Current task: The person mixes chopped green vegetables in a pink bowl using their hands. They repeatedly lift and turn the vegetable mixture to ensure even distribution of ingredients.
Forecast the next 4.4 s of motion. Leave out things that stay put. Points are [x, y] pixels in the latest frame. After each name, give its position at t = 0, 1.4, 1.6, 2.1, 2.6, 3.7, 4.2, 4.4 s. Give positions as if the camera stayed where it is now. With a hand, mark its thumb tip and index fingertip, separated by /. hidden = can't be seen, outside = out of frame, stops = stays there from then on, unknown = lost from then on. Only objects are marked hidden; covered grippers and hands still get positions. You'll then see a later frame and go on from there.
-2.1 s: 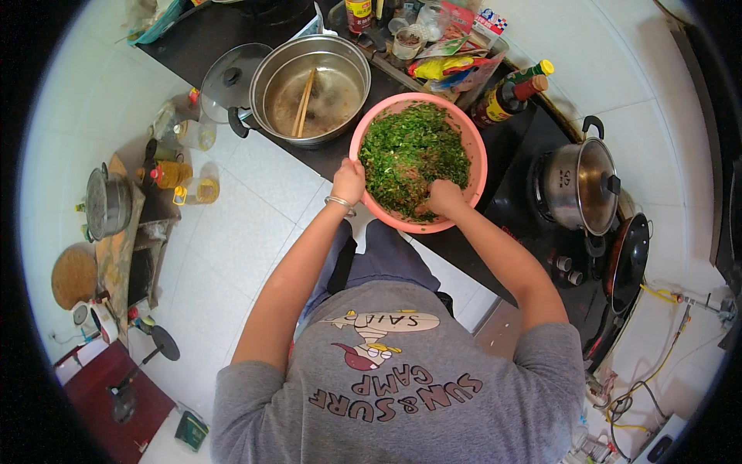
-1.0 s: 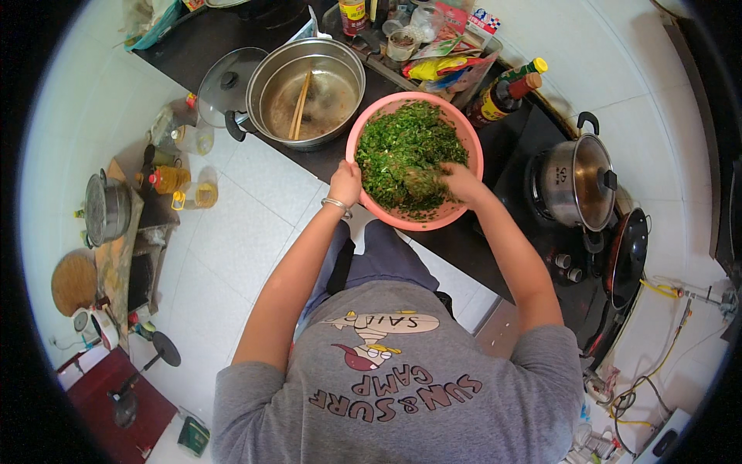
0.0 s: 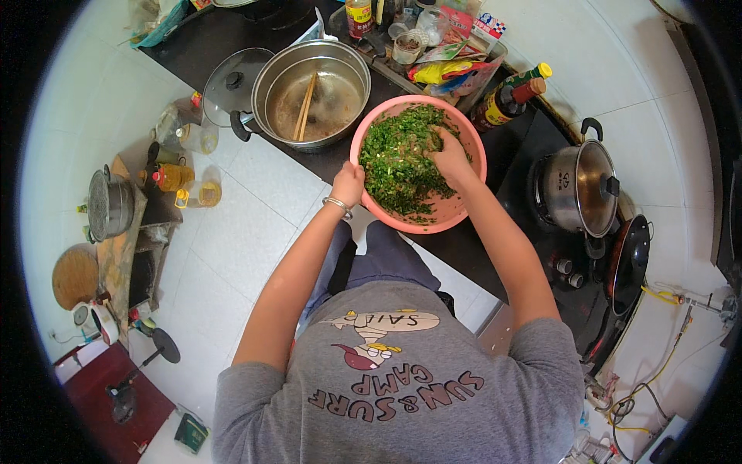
right hand: [430, 151]/[434, 132] [434, 174]/[427, 163] [432, 180]/[427, 166] [390, 177]/[383, 169] [433, 180]/[423, 156] [411, 201]/[399, 201] [414, 160]/[404, 141] [418, 158]/[417, 128]

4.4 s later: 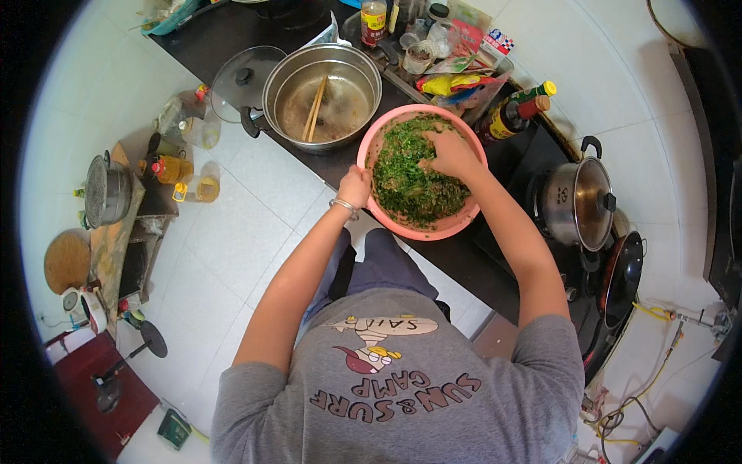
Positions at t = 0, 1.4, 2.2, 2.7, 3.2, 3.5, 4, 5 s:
right hand: [424, 167]/[425, 138] [387, 153]/[391, 146] [409, 194]/[397, 192] [434, 153]/[438, 145] [410, 139]/[410, 138] [407, 196]/[395, 181] [416, 186]/[407, 177] [424, 209]/[411, 207]

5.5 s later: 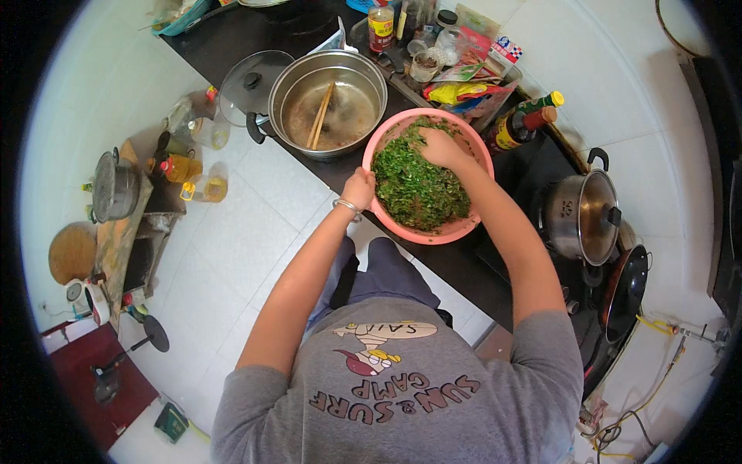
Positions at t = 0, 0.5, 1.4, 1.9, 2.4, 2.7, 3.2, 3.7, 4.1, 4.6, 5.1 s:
right hand: [414, 151]/[418, 145] [409, 198]/[406, 192] [415, 207]/[403, 198] [412, 204]/[412, 196] [402, 185]/[403, 175] [421, 204]/[419, 198] [412, 214]/[402, 209] [409, 160]/[413, 157] [407, 205]/[392, 198] [425, 190]/[411, 183] [392, 174]/[385, 162]

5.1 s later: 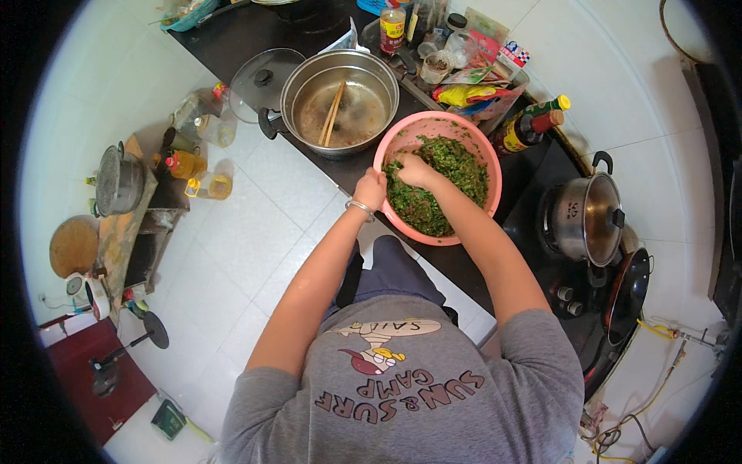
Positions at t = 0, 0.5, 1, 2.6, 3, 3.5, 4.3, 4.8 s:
right hand: [401, 174]/[394, 162] [428, 201]/[414, 199] [404, 183]/[402, 174] [428, 216]/[416, 210] [462, 167]/[462, 154] [423, 166]/[420, 152] [446, 151]/[449, 148] [427, 177]/[428, 172]

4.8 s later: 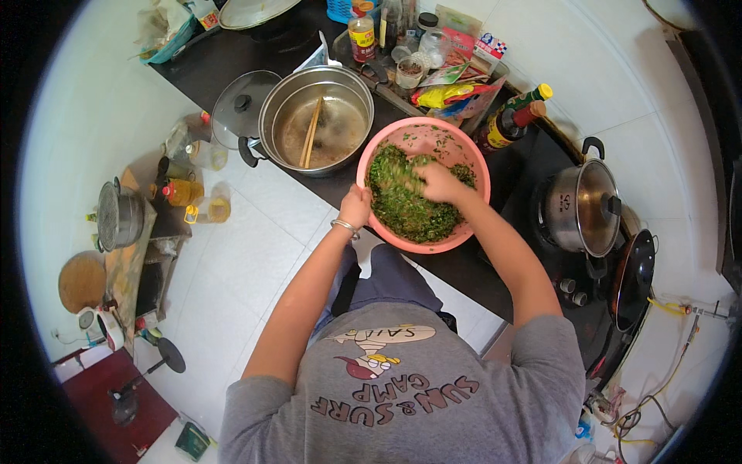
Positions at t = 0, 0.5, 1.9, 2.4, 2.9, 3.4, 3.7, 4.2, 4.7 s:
right hand: [412, 185]/[414, 180] [432, 221]/[430, 213] [449, 163]/[446, 167] [403, 214]/[396, 200] [419, 176]/[414, 162] [411, 146]/[409, 148] [406, 209]/[399, 197] [420, 185]/[424, 180] [451, 189]/[457, 188]

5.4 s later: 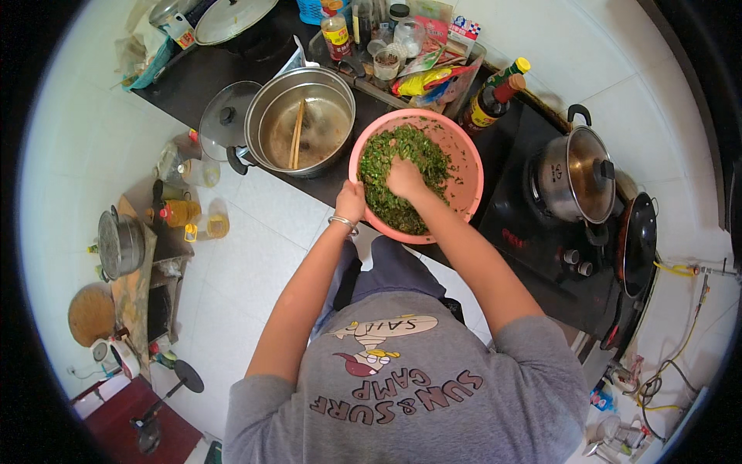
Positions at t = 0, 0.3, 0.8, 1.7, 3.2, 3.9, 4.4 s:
right hand: [390, 176]/[398, 164] [431, 151]/[423, 148] [428, 155]/[429, 165] [412, 164]/[417, 164] [434, 173]/[435, 167] [384, 177]/[391, 172] [423, 161]/[422, 163]

